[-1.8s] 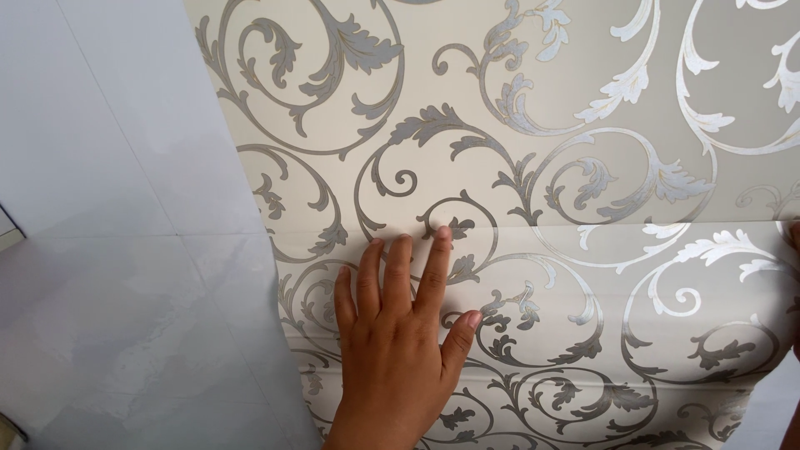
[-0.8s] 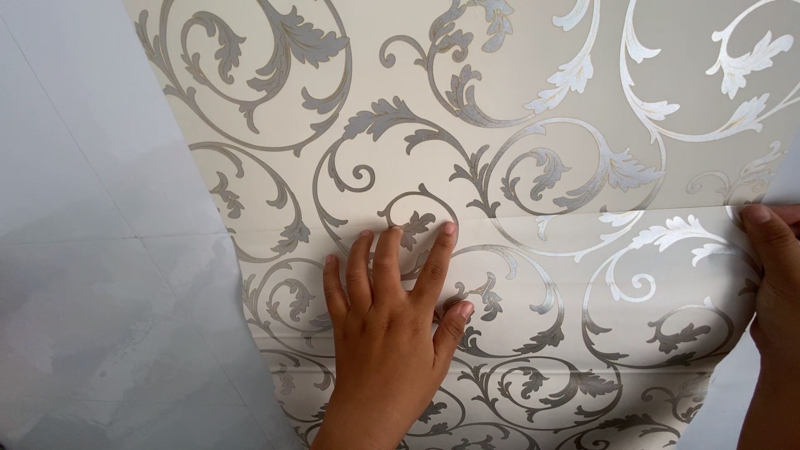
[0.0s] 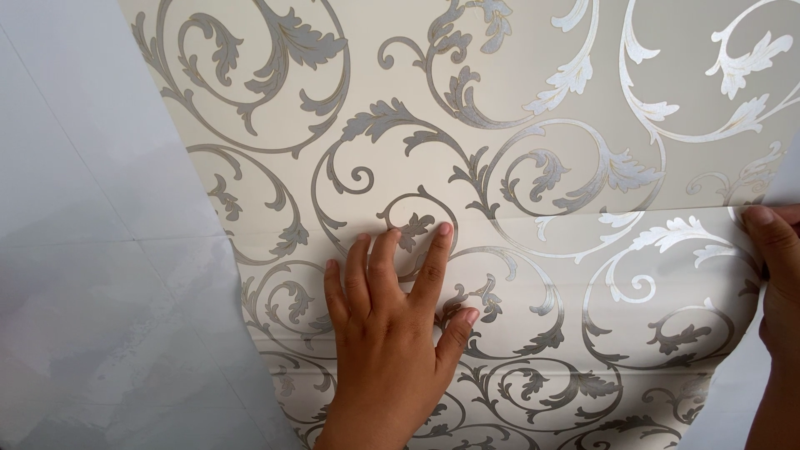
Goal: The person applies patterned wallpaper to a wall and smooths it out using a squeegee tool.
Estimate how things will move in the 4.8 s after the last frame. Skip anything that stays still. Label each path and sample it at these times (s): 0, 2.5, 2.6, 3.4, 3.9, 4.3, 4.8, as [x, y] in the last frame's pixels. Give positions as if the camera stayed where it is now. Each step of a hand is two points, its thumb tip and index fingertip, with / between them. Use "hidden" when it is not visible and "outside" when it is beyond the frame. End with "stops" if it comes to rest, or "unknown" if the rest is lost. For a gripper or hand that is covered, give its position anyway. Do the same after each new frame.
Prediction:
cream wallpaper sheet with silver scrolls: [498, 340] [466, 331] [464, 334] [469, 341] stops
left hand: [475, 311]/[443, 228] [369, 279]/[332, 229] [417, 296]/[377, 231] [480, 311]/[454, 235] [500, 321]/[463, 236] [514, 317]/[477, 235] [529, 319]/[490, 233]

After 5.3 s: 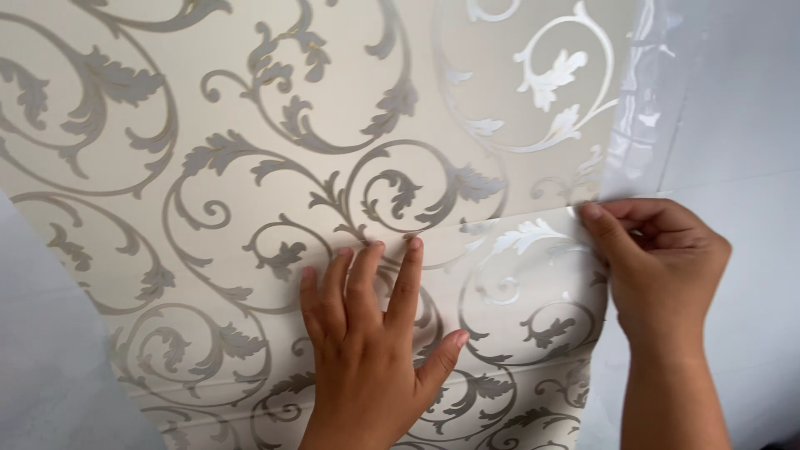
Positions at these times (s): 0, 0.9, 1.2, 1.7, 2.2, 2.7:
cream wallpaper sheet with silver scrolls: [365, 355] [396, 355] [397, 356] [395, 351] stops
left hand: [464, 331]/[414, 247] [541, 321]/[500, 230] [544, 318]/[500, 229] [541, 316]/[498, 229] [544, 314]/[508, 225] [582, 313]/[539, 215]
right hand: [591, 204]/[600, 207] [595, 202]/[602, 207] [592, 201]/[609, 207] [591, 196]/[637, 216] stops

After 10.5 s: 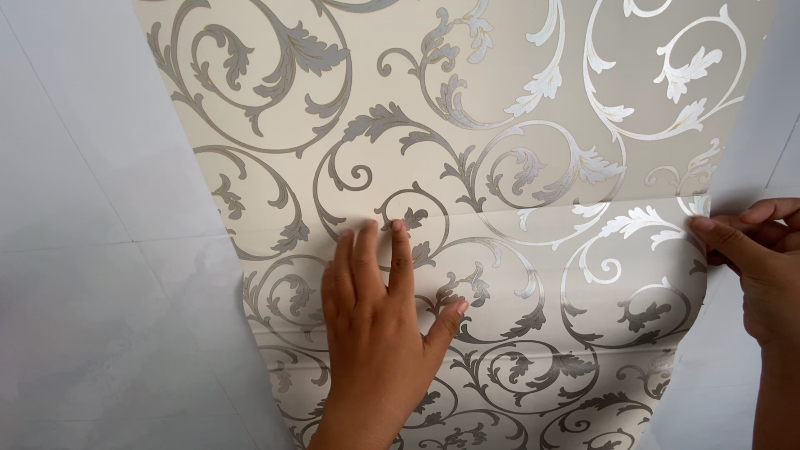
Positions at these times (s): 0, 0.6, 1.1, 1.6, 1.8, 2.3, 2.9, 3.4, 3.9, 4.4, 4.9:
cream wallpaper sheet with silver scrolls: [469, 333] [467, 332] [464, 330] [464, 330] [465, 330] [468, 330] [467, 332] [475, 335] [489, 333] stops
left hand: [463, 303]/[397, 222] [486, 312]/[432, 228] [481, 297]/[414, 220] [491, 304]/[443, 222] [499, 304]/[441, 223] [510, 300]/[459, 225] [538, 301]/[467, 221] [574, 317]/[521, 228] [596, 305]/[534, 224] [571, 285]/[514, 212] [575, 291]/[525, 216]

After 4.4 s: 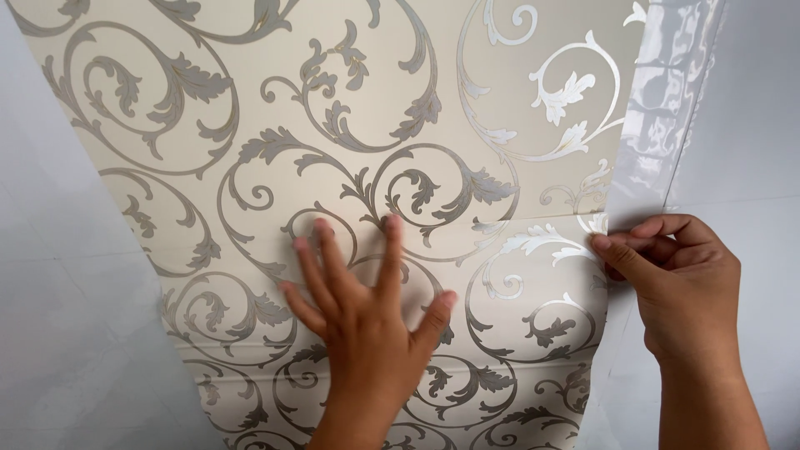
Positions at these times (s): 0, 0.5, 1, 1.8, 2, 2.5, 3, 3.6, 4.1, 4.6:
left hand: [457, 296]/[401, 224] [462, 302]/[411, 227] [433, 307]/[370, 237] [435, 308]/[370, 238] [435, 309]/[366, 237] [432, 305]/[349, 239] [433, 302]/[368, 232] [505, 333]/[452, 245] [507, 331]/[449, 244] [443, 311]/[378, 236]
right hand: [609, 237]/[635, 232] [609, 235]/[633, 227] [621, 230]/[619, 229] [626, 251]/[621, 245] [626, 250]/[622, 243] [612, 234]/[615, 237] stops

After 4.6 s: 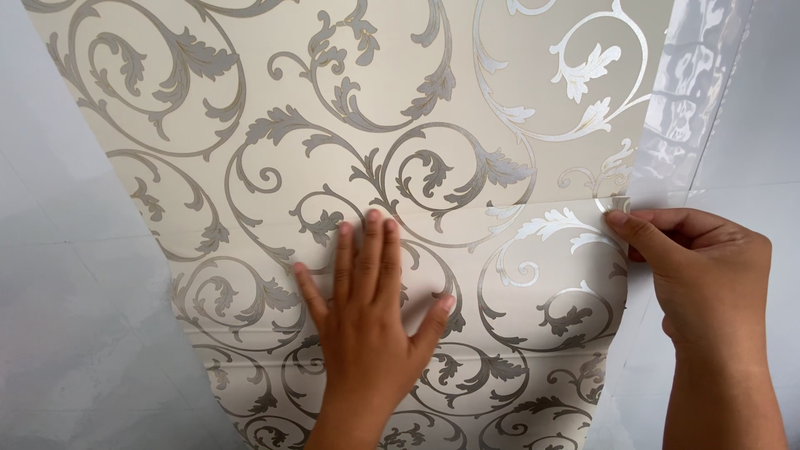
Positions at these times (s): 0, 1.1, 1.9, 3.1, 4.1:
left hand: [449, 297]/[385, 222] [574, 320]/[530, 224] [580, 316]/[532, 225] [556, 295]/[490, 214] [571, 284]/[519, 210]

